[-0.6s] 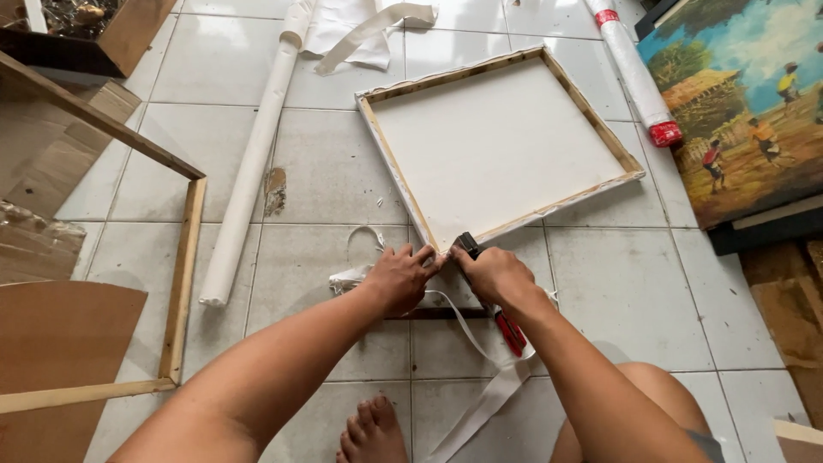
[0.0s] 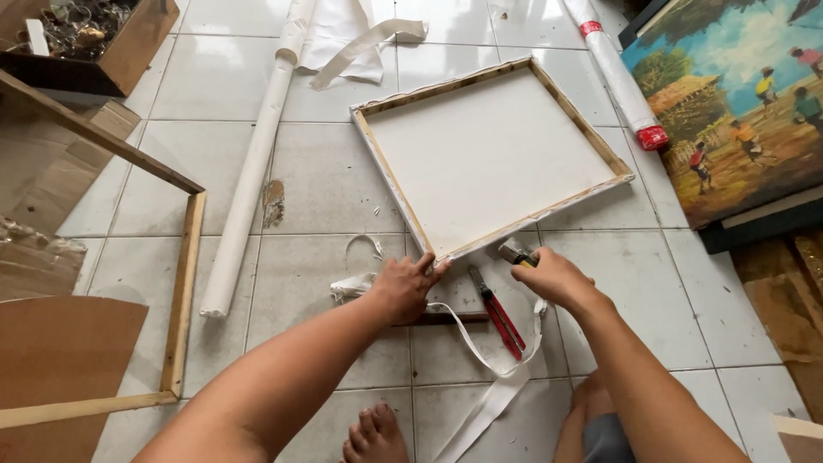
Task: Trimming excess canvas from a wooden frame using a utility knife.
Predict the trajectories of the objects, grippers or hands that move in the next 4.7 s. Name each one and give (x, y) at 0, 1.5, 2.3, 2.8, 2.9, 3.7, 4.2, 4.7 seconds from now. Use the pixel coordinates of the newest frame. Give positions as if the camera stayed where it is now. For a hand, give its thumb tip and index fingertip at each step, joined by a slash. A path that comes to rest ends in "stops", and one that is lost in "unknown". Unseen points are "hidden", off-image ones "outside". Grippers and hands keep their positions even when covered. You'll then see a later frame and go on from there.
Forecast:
metal staple gun: (527, 261) (551, 258) stops
left hand: (422, 300)/(444, 263) (446, 260)/(440, 260) (446, 262)/(439, 264) (451, 262)/(445, 258) (453, 264)/(447, 259) (431, 258)/(430, 237) (431, 259)/(422, 230) (430, 259)/(423, 231)
right hand: (506, 279)/(531, 268) (477, 276)/(479, 272) (467, 281)/(468, 275) (468, 282)/(469, 277) (469, 282)/(470, 277) (461, 263)/(463, 257) (449, 261)/(448, 258) (448, 260)/(447, 255)

